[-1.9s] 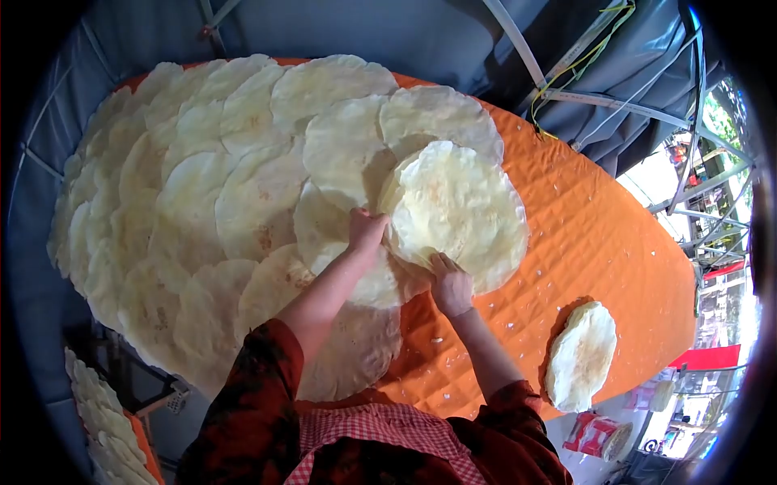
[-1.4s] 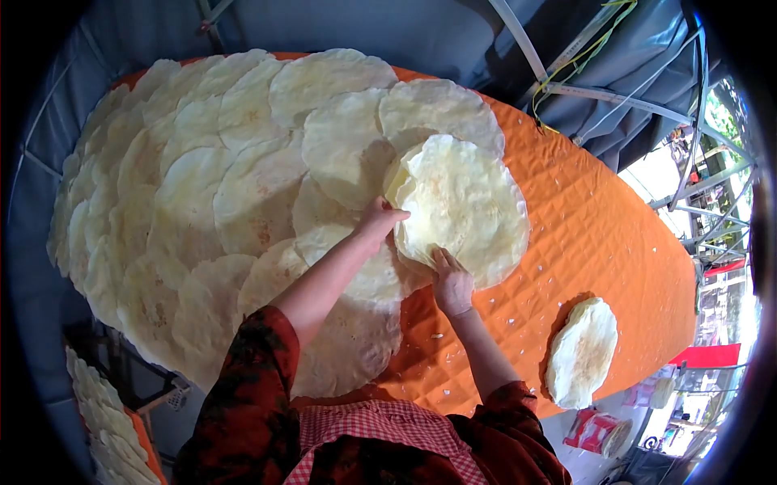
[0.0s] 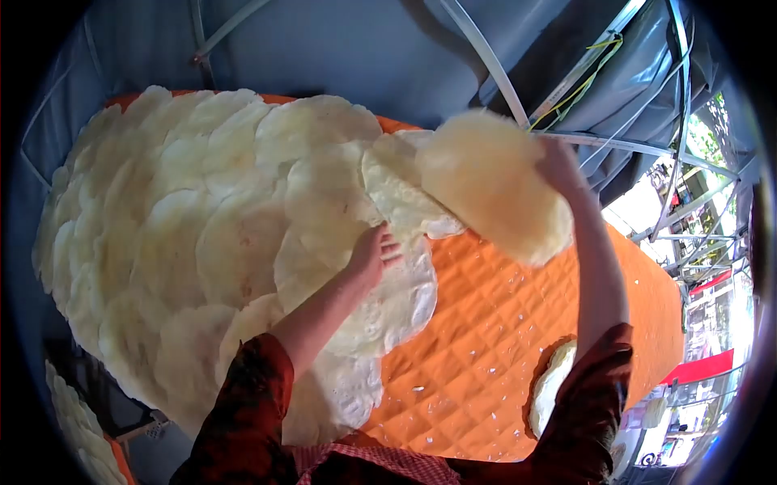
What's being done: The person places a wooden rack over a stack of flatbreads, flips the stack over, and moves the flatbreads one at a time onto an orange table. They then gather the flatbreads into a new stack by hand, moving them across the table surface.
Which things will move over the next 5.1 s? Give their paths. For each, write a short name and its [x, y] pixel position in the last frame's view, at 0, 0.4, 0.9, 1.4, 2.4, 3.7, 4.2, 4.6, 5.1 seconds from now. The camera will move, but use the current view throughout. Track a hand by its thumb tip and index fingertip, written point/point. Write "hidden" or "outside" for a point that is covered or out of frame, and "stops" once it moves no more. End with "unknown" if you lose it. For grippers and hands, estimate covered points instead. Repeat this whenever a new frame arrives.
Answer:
stack of round flatbreads: [493, 187] [433, 169] [427, 176] [426, 179] [350, 193] [345, 283] [354, 286] [350, 278] [278, 392]
left hand: [384, 225]/[389, 230] [376, 201]/[380, 204] [378, 191]/[380, 197] [317, 234]/[301, 224] [306, 234]/[307, 241] [307, 336]/[312, 329] [304, 335]/[313, 325] [240, 400]/[221, 389] [239, 413]/[236, 402]
right hand: [535, 165]/[529, 156] [429, 202]/[424, 192] [398, 219]/[405, 193] [400, 222]/[401, 197] [331, 247]/[332, 232] [342, 333]/[329, 321] [329, 344]/[331, 319] [331, 320]/[338, 311] [283, 430]/[276, 422]

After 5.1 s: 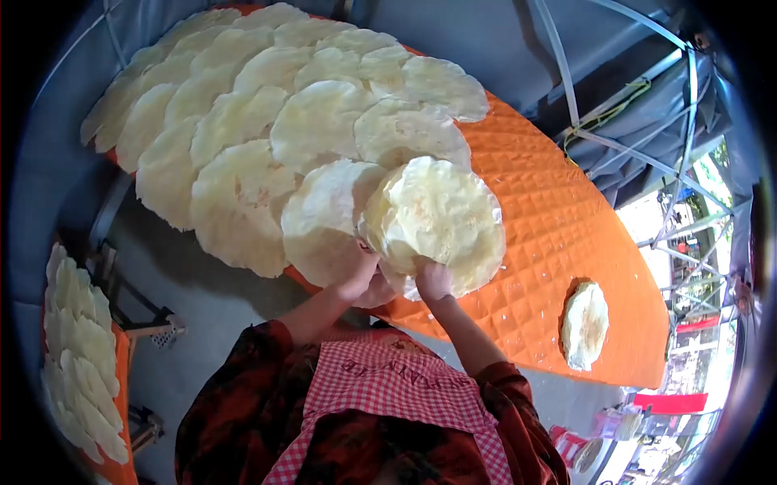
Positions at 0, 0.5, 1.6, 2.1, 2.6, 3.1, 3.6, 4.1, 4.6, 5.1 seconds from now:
stack of round flatbreads: [435, 226] [435, 231] [438, 229] [506, 205] [483, 257] [476, 257] [488, 256] [482, 269] [485, 281] [525, 293]
left hand: [380, 251]/[375, 243] [389, 256]/[373, 242] [397, 246]/[389, 233] [434, 238]/[421, 228] [453, 254]/[447, 247] [455, 254]/[444, 242] [465, 253]/[458, 246] [447, 286]/[441, 275] [459, 261]/[450, 256] [504, 268]/[497, 263]
right hand: [421, 268]/[414, 261] [409, 277]/[412, 264] [407, 285]/[421, 249] [583, 219]/[578, 200] [539, 274]/[530, 277] [531, 238]/[532, 240] [540, 305]/[527, 316] [529, 319]/[513, 308] [509, 325]/[513, 320] [565, 323]/[568, 314]

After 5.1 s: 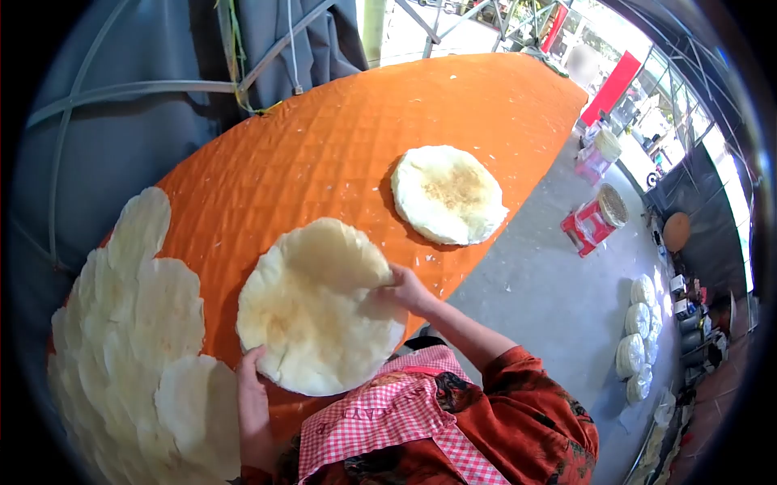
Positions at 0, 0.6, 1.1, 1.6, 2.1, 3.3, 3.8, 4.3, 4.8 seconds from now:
stack of round flatbreads: [322, 308] [457, 184] [455, 187] [463, 182] [447, 185] stops
stack of round flatbreads: hidden hidden hidden hidden hidden [209, 439] [129, 413] [58, 242] [110, 252]
left hand: [262, 346]/[264, 336] [419, 190]/[408, 180] [421, 198]/[410, 190] [429, 183]/[419, 161] [433, 187]/[418, 166] [262, 483]/[267, 481] [193, 472]/[192, 462] [154, 384]/[151, 383] [151, 374]/[143, 373]
right hand: [375, 291]/[372, 273] [504, 180]/[501, 173] [500, 185]/[497, 178] [504, 185]/[512, 167] [477, 200]/[478, 179] [317, 430]/[286, 415] [137, 378]/[139, 372] [90, 243]/[85, 245] [134, 275]/[127, 264]

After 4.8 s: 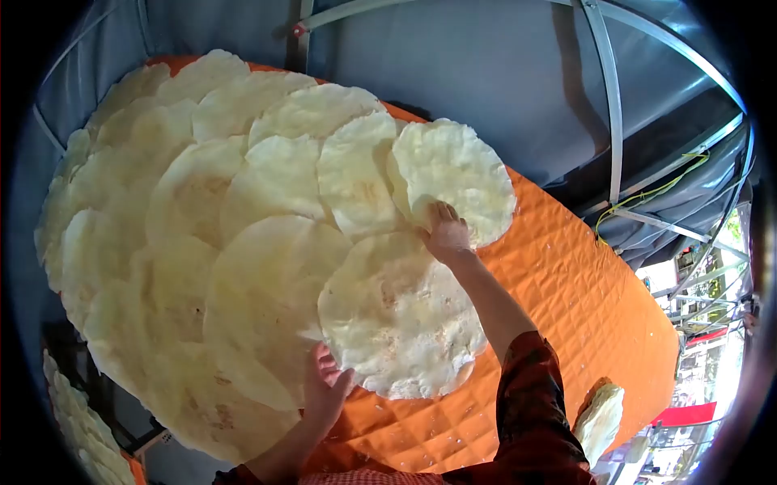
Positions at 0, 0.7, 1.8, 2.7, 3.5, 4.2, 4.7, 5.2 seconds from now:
stack of round flatbreads: [453, 182] [424, 323] [413, 86] [387, 174] [261, 376] [230, 352] [172, 441] [191, 465]
left hand: [349, 372]/[324, 346] [352, 367]/[349, 363] [326, 243]/[326, 235] [328, 274]/[330, 249] [221, 368]/[215, 359] [215, 383]/[215, 376] [174, 440]/[166, 427] [184, 460]/[188, 451]
right hand: [428, 227]/[434, 205] [426, 369]/[417, 358] [505, 167]/[490, 147] [378, 199]/[384, 198] [279, 390]/[270, 382] [268, 381]/[266, 359] [215, 472]/[205, 462] [205, 474]/[205, 471]

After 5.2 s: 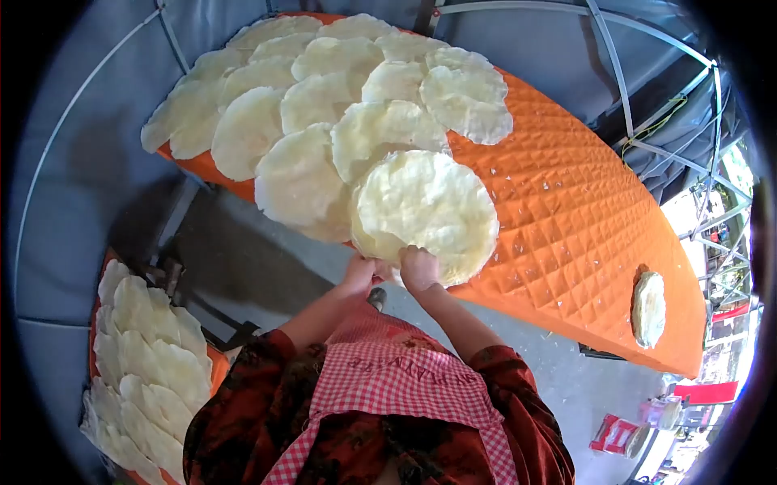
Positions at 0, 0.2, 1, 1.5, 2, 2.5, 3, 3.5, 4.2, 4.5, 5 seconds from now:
stack of round flatbreads: [425, 217] [426, 218] [457, 102] [390, 130] [387, 124] [459, 36] [472, 93] [470, 84] [477, 52] [469, 61] [474, 67]
left hand: [381, 254]/[385, 248] [382, 252]/[388, 247] [350, 180]/[340, 173] [339, 165]/[333, 167] [342, 149]/[348, 150] [387, 112]/[389, 114] [431, 103]/[432, 105] [441, 95]/[445, 96] [430, 73]/[433, 77] [432, 70]/[434, 74] [438, 68]/[445, 78]
right hand: [407, 260]/[406, 258] [399, 263]/[406, 259] [492, 91]/[493, 90] [381, 161]/[374, 157] [360, 167]/[364, 148] [489, 25]/[488, 25] [461, 113]/[458, 112] [448, 106]/[452, 98] [473, 69]/[470, 67] [464, 76]/[462, 74] [455, 85]/[460, 82]

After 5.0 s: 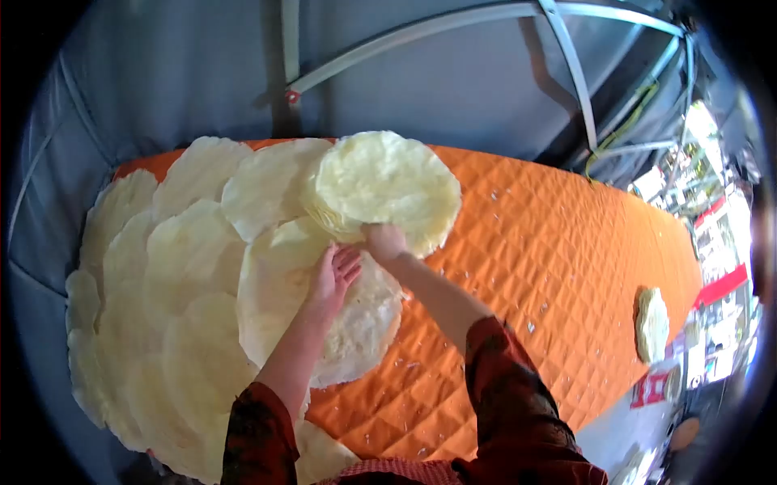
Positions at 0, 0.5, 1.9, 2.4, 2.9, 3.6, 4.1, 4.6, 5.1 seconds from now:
stack of round flatbreads: [384, 193] [473, 432] [463, 440] [484, 469] [495, 423] [476, 418] stops
left hand: [329, 245]/[345, 247] [384, 449]/[407, 434] [409, 468]/[401, 448] [411, 482]/[416, 466] [420, 456]/[422, 444] [425, 441]/[416, 424] [432, 471]/[420, 450] [404, 442]/[392, 427] [418, 443]/[408, 425]
right hand: [365, 244]/[370, 234] [440, 481]/[441, 471] [538, 443]/[550, 426] outside [558, 419]/[556, 408] [538, 398]/[530, 395] [530, 391]/[521, 388] [540, 418]/[528, 414] [528, 403]/[525, 402]

